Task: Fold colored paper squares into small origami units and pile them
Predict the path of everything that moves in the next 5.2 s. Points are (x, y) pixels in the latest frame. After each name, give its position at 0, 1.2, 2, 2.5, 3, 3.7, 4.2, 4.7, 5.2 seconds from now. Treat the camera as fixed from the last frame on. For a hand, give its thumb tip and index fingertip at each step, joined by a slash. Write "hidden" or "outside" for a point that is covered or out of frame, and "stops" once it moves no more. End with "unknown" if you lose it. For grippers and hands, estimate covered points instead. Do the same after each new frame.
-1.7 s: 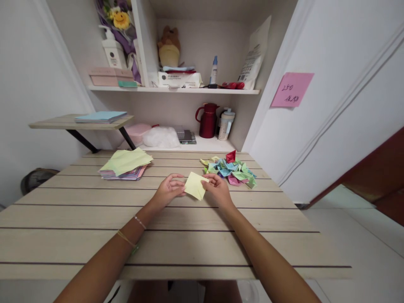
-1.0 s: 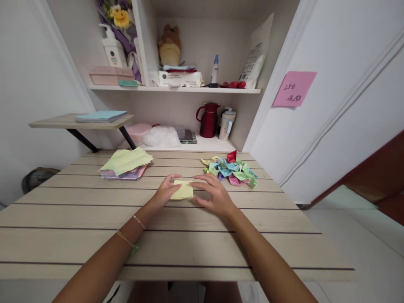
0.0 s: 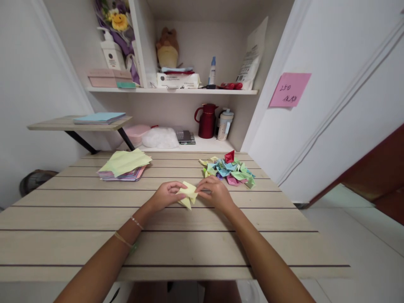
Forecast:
yellow folded origami paper: (188, 194) (193, 187) (187, 191) (189, 191) (190, 191) (188, 188) (189, 190) (191, 195) (191, 192)
left hand: (185, 197)/(187, 190) (184, 194)/(185, 186) (186, 207)/(189, 184) (186, 205)/(187, 187) (184, 193)/(183, 193) (188, 199)/(188, 183) (185, 190)/(185, 191) (188, 195)/(194, 195) (192, 200)/(192, 201)
right hand: (197, 194)/(196, 193) (200, 188)/(195, 182) (197, 189)/(194, 186) (198, 188)/(195, 185) (195, 191)/(193, 188) (193, 194)/(191, 184) (192, 197)/(190, 187) (197, 188)/(194, 189) (194, 191)/(196, 185)

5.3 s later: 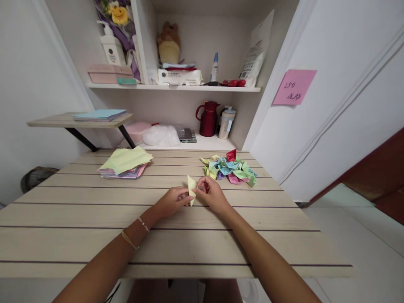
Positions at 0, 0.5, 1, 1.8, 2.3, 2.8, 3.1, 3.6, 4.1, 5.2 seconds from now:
yellow folded origami paper: (191, 189) (191, 189) (191, 189) (192, 190) (194, 189) (192, 190) (191, 189) (196, 196) (200, 193) (196, 191)
left hand: (193, 198)/(192, 203) (193, 202)/(191, 202) (193, 201)/(191, 201) (193, 200)/(191, 200) (193, 199)/(197, 190) (189, 189)/(187, 186) (187, 187)/(184, 186) (191, 191)/(188, 191) (193, 198)/(190, 194) (192, 195)/(189, 194)
right hand: (195, 191)/(199, 187) (191, 194)/(195, 196) (193, 192)/(195, 196) (194, 190)/(194, 197) (198, 192)/(197, 196) (198, 191)/(196, 196) (196, 190)/(192, 189) (197, 194)/(192, 192) (201, 189)/(199, 189) (200, 186)/(196, 179)

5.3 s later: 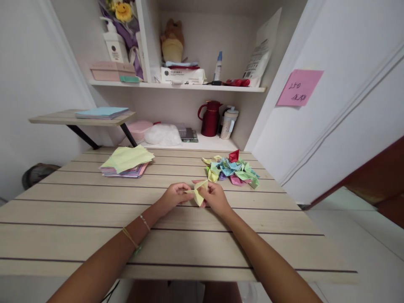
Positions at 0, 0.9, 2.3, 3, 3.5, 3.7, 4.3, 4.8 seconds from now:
yellow folded origami paper: (199, 193) (198, 193) (193, 191) (190, 193) (191, 190) (192, 188) (192, 189) (189, 200)
left hand: (194, 196)/(189, 195) (197, 197)/(194, 192) (190, 190)/(189, 191) (190, 188)/(188, 180) (189, 188)/(187, 181) (193, 201)/(192, 187) (191, 190)/(190, 183) (191, 191)/(190, 184)
right hand: (199, 189)/(193, 183) (203, 189)/(197, 182) (197, 189)/(193, 186) (197, 189)/(194, 191) (195, 193)/(193, 188) (198, 190)/(193, 187) (197, 189)/(196, 188) (194, 196)/(193, 197)

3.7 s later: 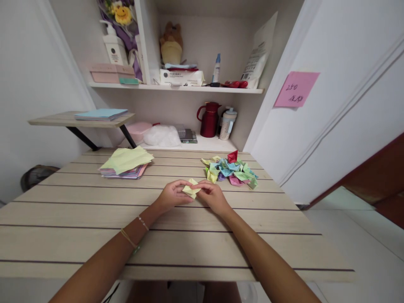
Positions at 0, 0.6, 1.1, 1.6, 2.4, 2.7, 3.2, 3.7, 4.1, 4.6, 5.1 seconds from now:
yellow folded origami paper: (191, 189) (191, 190) (188, 200) (189, 199) (193, 188) (194, 188) (191, 188) (193, 185) (192, 190) stops
left hand: (192, 202)/(191, 188) (190, 191)/(189, 184) (190, 192)/(189, 185) (189, 191)/(189, 190) (189, 190)/(185, 184) (191, 191)/(188, 187) (190, 191)/(189, 185) (189, 190)/(190, 186) (191, 192)/(190, 184) (187, 187)/(188, 186) (187, 188)/(187, 186)
right hand: (197, 191)/(192, 188) (196, 189)/(195, 189) (193, 196)/(192, 198) (193, 195)/(193, 190) (191, 195)/(190, 193) (194, 195)/(200, 199) (198, 187)/(196, 185) (198, 190)/(198, 187) (196, 191)/(198, 185) (195, 193)/(194, 183) (196, 192)/(195, 183)

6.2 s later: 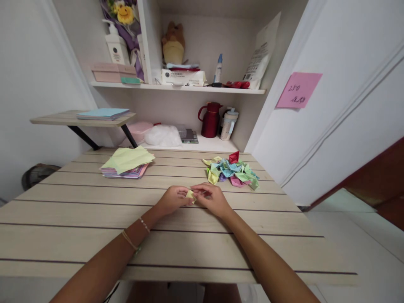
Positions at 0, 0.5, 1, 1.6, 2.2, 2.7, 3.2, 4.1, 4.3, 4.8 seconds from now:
left hand: (194, 201)/(195, 197) (194, 201)/(197, 199) (192, 200)/(197, 194) (191, 198)/(195, 188) (189, 198)/(197, 189) (190, 198)/(198, 189) (195, 199)/(198, 190) (192, 196)/(196, 188) (191, 191)/(193, 185) (194, 194)/(192, 184)

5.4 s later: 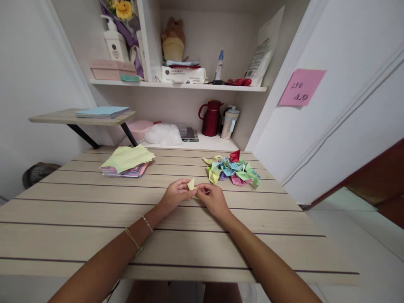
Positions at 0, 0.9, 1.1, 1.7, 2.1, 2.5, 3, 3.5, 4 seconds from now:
yellow folded origami paper: (192, 187) (187, 190) (189, 185) (191, 186) (187, 185) (197, 175) (217, 161) stops
left hand: (194, 193)/(192, 184) (192, 191)/(190, 184) (192, 190)/(189, 180) (187, 183)/(188, 174) (187, 185)/(185, 177) (185, 183)/(185, 177) (168, 172)/(168, 166) (137, 168)/(131, 167) (135, 161)/(136, 158)
right hand: (197, 191)/(194, 191) (195, 192)/(194, 187) (194, 192)/(195, 190) (195, 192)/(196, 187) (194, 194)/(196, 185) (204, 185)/(200, 182) (229, 172)/(228, 164) (218, 177)/(214, 172) (207, 184)/(208, 169)

